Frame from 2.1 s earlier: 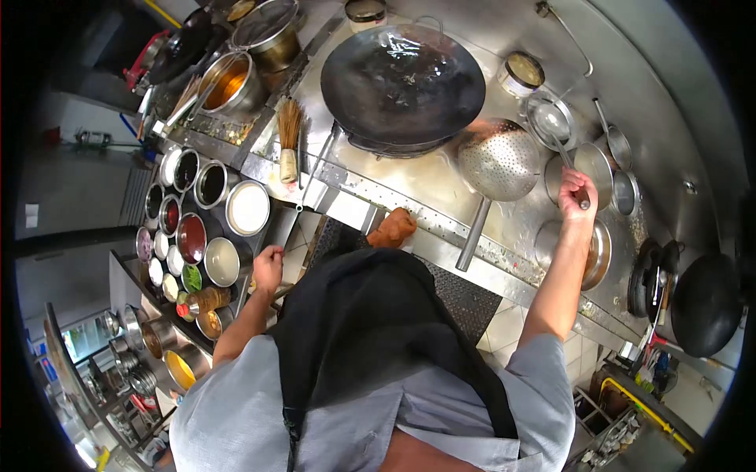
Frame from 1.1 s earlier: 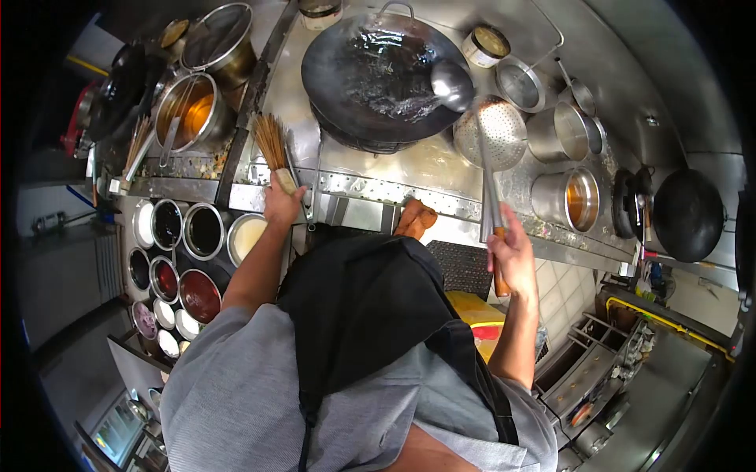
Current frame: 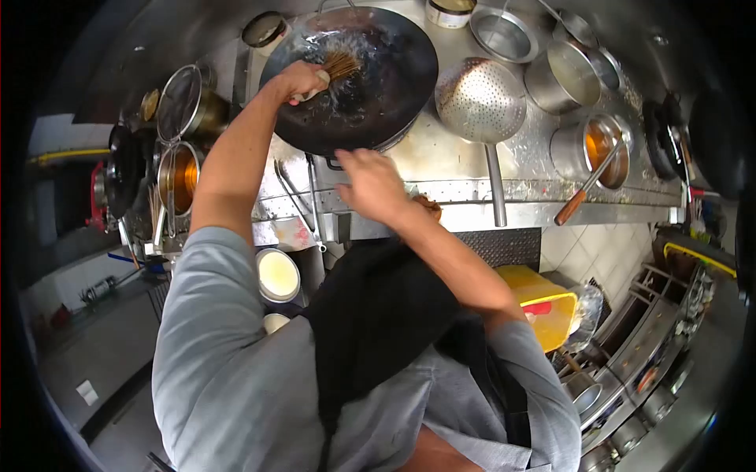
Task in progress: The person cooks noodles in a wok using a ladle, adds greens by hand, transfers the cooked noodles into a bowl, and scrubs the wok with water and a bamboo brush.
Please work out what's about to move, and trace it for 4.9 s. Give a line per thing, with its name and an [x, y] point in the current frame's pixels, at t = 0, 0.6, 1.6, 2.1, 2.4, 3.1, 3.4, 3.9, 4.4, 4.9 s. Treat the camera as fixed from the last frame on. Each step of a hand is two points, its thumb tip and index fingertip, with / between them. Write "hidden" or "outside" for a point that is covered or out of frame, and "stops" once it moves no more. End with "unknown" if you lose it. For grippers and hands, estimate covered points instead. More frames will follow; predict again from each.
bamboo wok brush: [331, 72] [338, 81] [343, 102] [358, 108] [384, 73] [357, 107] [393, 88] [377, 98] [334, 90] [347, 98]
left hand: [326, 86]/[323, 69] [329, 100]/[324, 93] [342, 125]/[338, 110] [344, 129]/[341, 106] [381, 101]/[377, 81] [335, 134]/[338, 100] [373, 120]/[373, 91] [361, 130]/[365, 98] [319, 108]/[321, 89] [338, 107]/[333, 97]
right hand: [342, 184]/[344, 152] [340, 173]/[338, 170] [348, 171]/[346, 170] [349, 174]/[347, 170] [350, 173]/[346, 170] [346, 177]/[343, 170] [347, 175]/[347, 169] [346, 174]/[346, 168] [346, 180]/[346, 171] [353, 171]/[350, 166]

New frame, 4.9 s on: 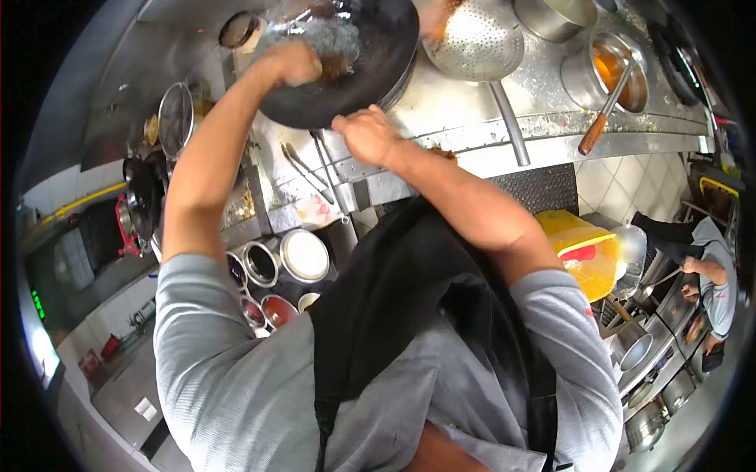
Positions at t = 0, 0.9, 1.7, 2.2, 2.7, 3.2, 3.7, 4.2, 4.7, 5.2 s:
large black wok: [337, 55] [335, 54] [338, 54] [335, 55] [333, 56] [326, 55] [325, 58] [325, 82] [308, 103] [330, 71]
bamboo wok brush: [327, 66] [329, 86] [303, 55] [312, 54] [320, 74] [283, 110] [303, 95] [178, 153] [254, 212] [277, 206]
left hand: [317, 76]/[313, 69] [318, 91]/[317, 70] [296, 61]/[294, 56] [310, 65]/[308, 55] [324, 88]/[318, 73] [304, 123]/[304, 102] [328, 113]/[326, 87] [222, 143]/[202, 131] [293, 200]/[289, 198] [313, 207]/[290, 194]
right hand: [348, 134]/[345, 130] [352, 132]/[346, 129] [355, 134]/[348, 129] [353, 136]/[343, 132] [353, 135]/[343, 130] [348, 133]/[348, 130] [349, 133]/[349, 131] [366, 159]/[369, 160] [330, 191]/[346, 186] [353, 172]/[369, 168]

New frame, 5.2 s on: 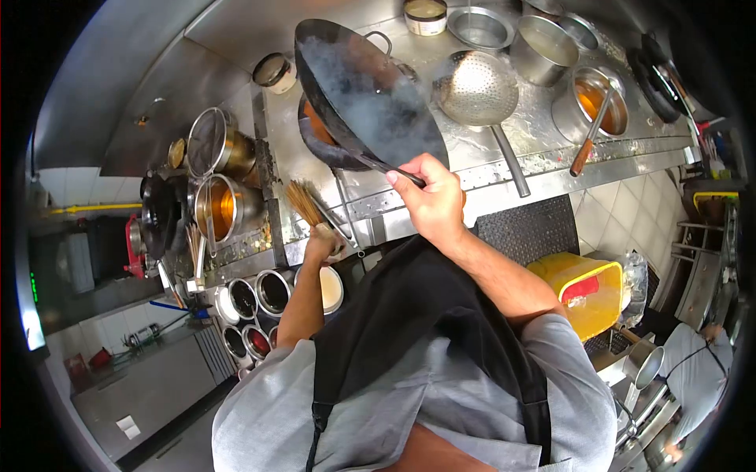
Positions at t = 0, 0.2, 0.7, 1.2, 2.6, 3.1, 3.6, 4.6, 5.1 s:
large black wok: [371, 100] [371, 96] [352, 104] stops
steel ladle with wooden handle: [598, 122] [598, 122] [598, 122] [595, 121] [511, 43] [460, 126] [614, 122] [608, 132] [608, 132]
bamboo wok brush: [311, 215] [294, 205] [294, 205] [294, 205] [294, 205] [294, 205] [300, 213] [364, 90] [326, 90]
left hand: [332, 238]/[310, 227] [309, 222]/[304, 213] [318, 187]/[324, 179] [391, 163]/[383, 151] [381, 169]/[374, 157] [377, 165]/[374, 159] [330, 229]/[300, 224] [369, 126]/[364, 110] [348, 113]/[341, 108]
right hand: [390, 175]/[402, 174] [381, 171]/[394, 171] [369, 176]/[375, 173] [578, 150]/[589, 150] [559, 58]/[534, 59] [513, 161]/[500, 147] [591, 151]/[592, 153] [547, 165]/[560, 137] [400, 168]/[390, 137]

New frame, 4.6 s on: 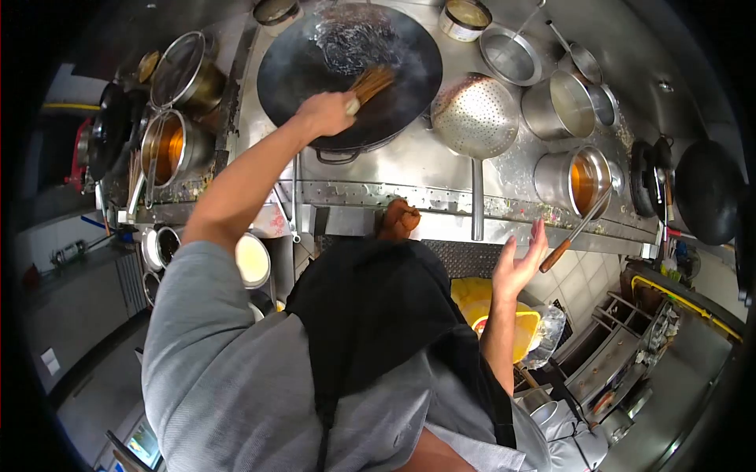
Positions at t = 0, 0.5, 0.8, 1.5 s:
bamboo wok brush: [366, 90] [324, 69] [288, 77] [337, 116]
left hand: [352, 119]/[353, 98] [335, 94]/[330, 84] [304, 90]/[300, 73] [331, 124]/[332, 107]
right hand: [514, 240]/[541, 222] [369, 192]/[372, 157] [313, 174]/[321, 161] [334, 169]/[332, 167]

